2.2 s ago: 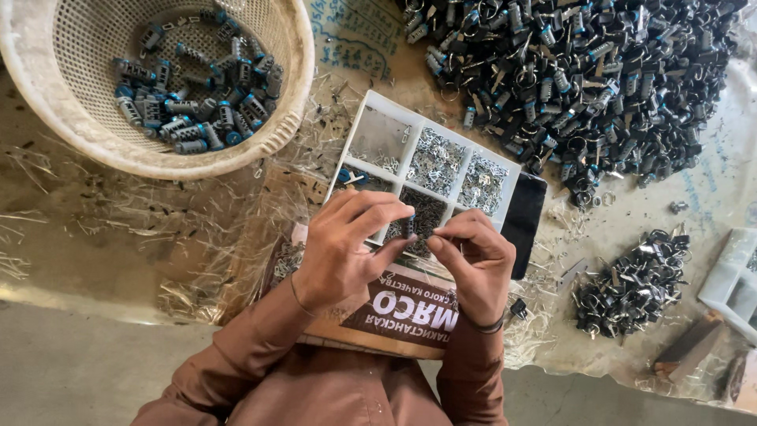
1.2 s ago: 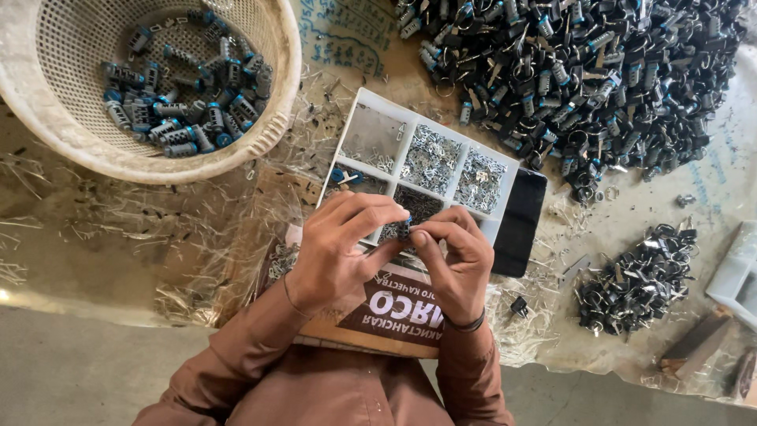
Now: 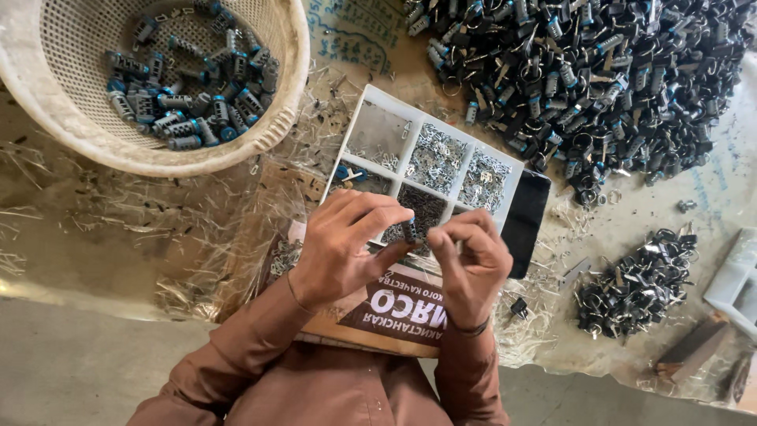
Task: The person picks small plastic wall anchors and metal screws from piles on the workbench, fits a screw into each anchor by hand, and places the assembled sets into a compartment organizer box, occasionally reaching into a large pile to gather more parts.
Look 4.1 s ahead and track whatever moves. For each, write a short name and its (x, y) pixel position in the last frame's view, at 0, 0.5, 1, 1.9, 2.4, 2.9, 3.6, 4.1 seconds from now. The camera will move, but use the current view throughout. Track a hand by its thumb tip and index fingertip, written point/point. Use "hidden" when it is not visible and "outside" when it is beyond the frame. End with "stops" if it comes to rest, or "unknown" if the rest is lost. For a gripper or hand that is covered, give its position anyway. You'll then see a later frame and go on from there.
grey lock cylinder with blue cap: (409, 230) (412, 234) (411, 236) (411, 235) (410, 241) (398, 241) (403, 246) (406, 242)
left hand: (409, 242)/(406, 212) (408, 246)/(408, 216) (408, 245)/(409, 218) (407, 245)/(413, 219) (403, 255)/(405, 223) (399, 255)/(397, 224) (403, 256)/(399, 225) (404, 252)/(406, 225)
right hand: (430, 226)/(435, 228) (428, 229)/(427, 232) (420, 231)/(426, 230) (415, 238)/(426, 232) (424, 236)/(432, 226) (414, 217)/(420, 211) (414, 246)/(417, 245) (415, 240)/(417, 240)

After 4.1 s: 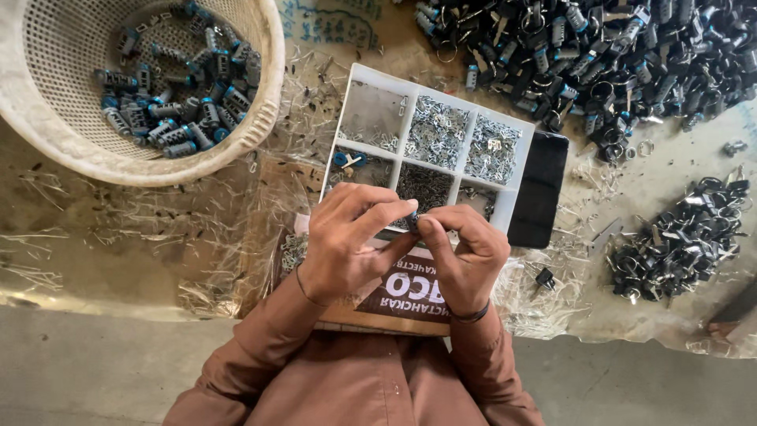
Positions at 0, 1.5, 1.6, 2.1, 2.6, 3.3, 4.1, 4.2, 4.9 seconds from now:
grey lock cylinder with blue cap: (413, 221) (417, 223) (417, 223) (419, 223) (404, 246) (385, 298) (423, 339) (418, 344) (407, 343)
left hand: (413, 232)/(410, 204) (416, 234)/(413, 204) (417, 234)/(414, 205) (416, 235)/(414, 203) (413, 263)/(410, 230) (390, 316)/(387, 278) (417, 355)/(429, 320) (411, 360)/(424, 324) (396, 353)/(406, 324)
right hand: (424, 218)/(426, 218) (431, 219)/(428, 219) (432, 219)/(429, 219) (437, 217)/(434, 215) (410, 261)/(415, 232) (420, 333)/(467, 305) (426, 346)/(426, 346) (411, 358)/(413, 358) (415, 334)/(426, 333)

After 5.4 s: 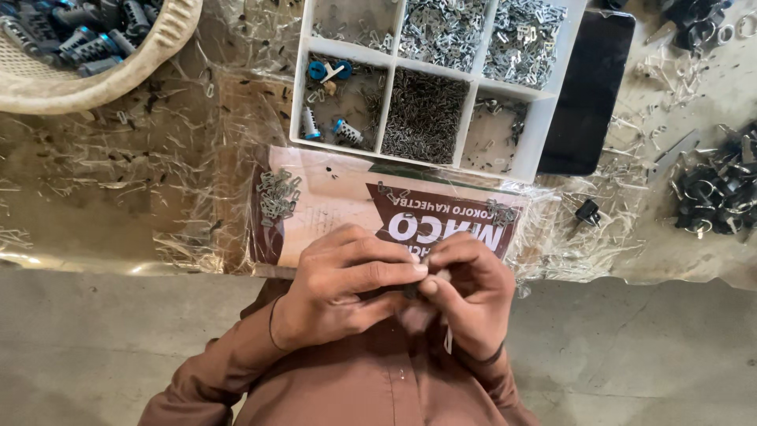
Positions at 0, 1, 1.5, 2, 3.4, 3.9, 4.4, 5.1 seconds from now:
right hand: (423, 285)/(433, 269) (443, 277)/(461, 277) (423, 278)/(439, 281) (429, 281)/(438, 280) (432, 294)/(440, 285) (452, 275)/(460, 271) (428, 286)/(442, 287) (431, 281)/(442, 281)

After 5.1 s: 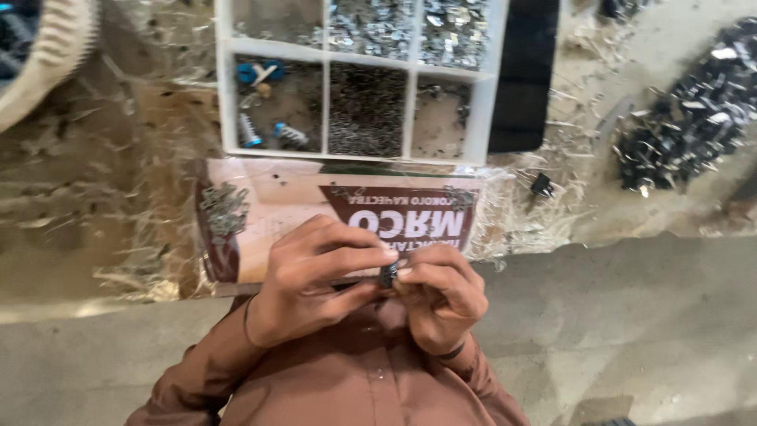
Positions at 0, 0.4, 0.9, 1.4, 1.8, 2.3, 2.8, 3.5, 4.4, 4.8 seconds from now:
grey lock cylinder with blue cap: (388, 275) (388, 274) (388, 279) (390, 284) (388, 291) (261, 249) (177, 262) (319, 259) (364, 268) (361, 263)
left hand: (374, 288)/(386, 255) (373, 289)/(386, 255) (379, 296)/(385, 258) (381, 300)/(388, 264) (377, 302)/(384, 269) (288, 274)/(247, 231) (213, 273)/(148, 248) (320, 277)/(305, 241) (356, 285)/(355, 243) (357, 280)/(356, 244)
right hand: (397, 273)/(407, 271) (400, 278)/(407, 270) (405, 278)/(414, 276) (407, 283)/(415, 260) (399, 287)/(402, 268) (336, 275)/(337, 255) (280, 276)/(273, 211) (370, 251)/(377, 243) (385, 264)/(390, 261) (382, 260)/(381, 255)

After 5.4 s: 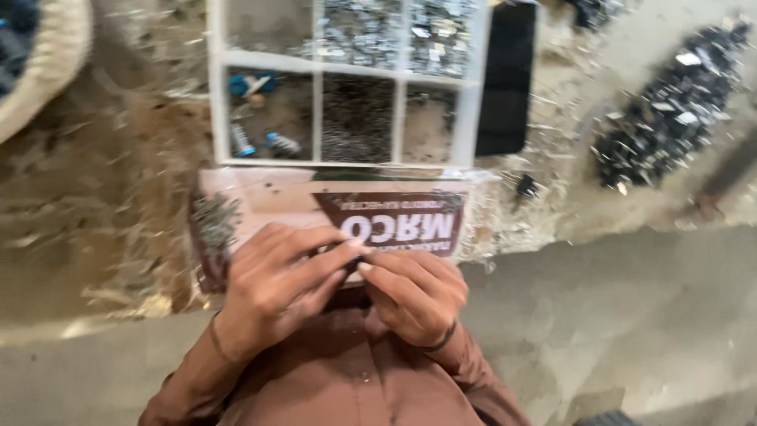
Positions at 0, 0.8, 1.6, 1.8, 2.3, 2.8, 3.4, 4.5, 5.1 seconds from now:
grey lock cylinder with blue cap: (355, 262) (160, 262) (335, 273) (341, 273) (351, 280) (330, 273) (359, 280) (373, 281) (391, 289)
left hand: (339, 271)/(349, 245) (195, 275)/(139, 249) (333, 288)/(326, 253) (336, 289)/(329, 253) (348, 288)/(348, 258) (340, 289)/(325, 252) (361, 296)/(358, 258) (366, 292)/(367, 261) (374, 294)/(390, 273)
right hand: (371, 269)/(373, 264) (268, 276)/(266, 221) (360, 266)/(366, 260) (359, 271)/(368, 268) (364, 284)/(367, 271) (390, 271)/(410, 246) (398, 295)/(399, 286) (386, 287)/(389, 277) (410, 280)/(414, 262)

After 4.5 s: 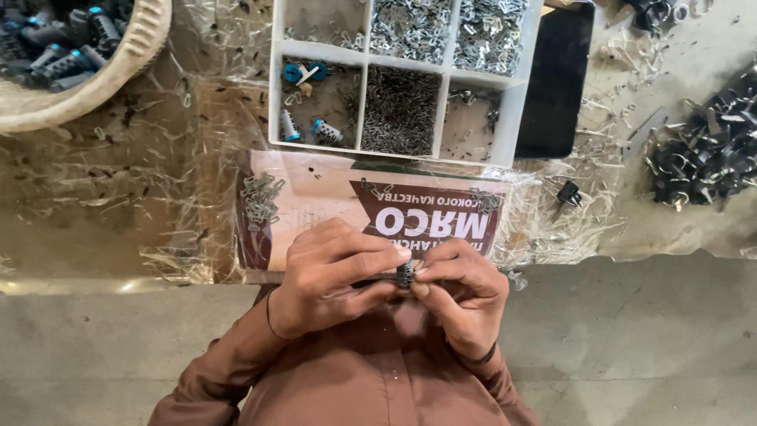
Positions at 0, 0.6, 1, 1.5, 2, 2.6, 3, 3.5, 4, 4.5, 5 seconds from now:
grey lock cylinder with blue cap: (405, 275) (422, 285) (419, 263) (417, 259) (405, 244) hidden hidden hidden hidden hidden hidden
black-headed keys on a ring: (569, 193) (569, 193) (571, 200) (468, 262) (435, 240) hidden hidden hidden hidden hidden hidden
black-headed keys on a ring: hidden hidden hidden hidden hidden hidden hidden outside (478, 243) (536, 199) (557, 209)
grey lock cylinder with blue cap: (326, 130) (326, 130) (326, 130) (326, 130) (326, 130) (326, 130) (326, 130) (326, 130) (326, 130) (343, 129) (360, 128)
left hand: (396, 286)/(400, 253) (404, 288)/(422, 268) (406, 269)/(418, 253) (412, 264)/(419, 247) (407, 259)/(392, 229) (358, 219)/(340, 183) (336, 204)/(320, 175) (355, 189)/(346, 166) (426, 246)/(450, 236) (322, 118)/(329, 97) (294, 105)/(307, 99)
right hand: (416, 284)/(420, 274) (441, 279)/(447, 261) (567, 203)/(584, 195) (467, 266)/(491, 253) (432, 247)/(443, 230) (607, 114)/(642, 71) (675, 137)/(722, 119) outside (468, 239)/(477, 221) (538, 196)/(550, 189) (402, 211)/(413, 204)

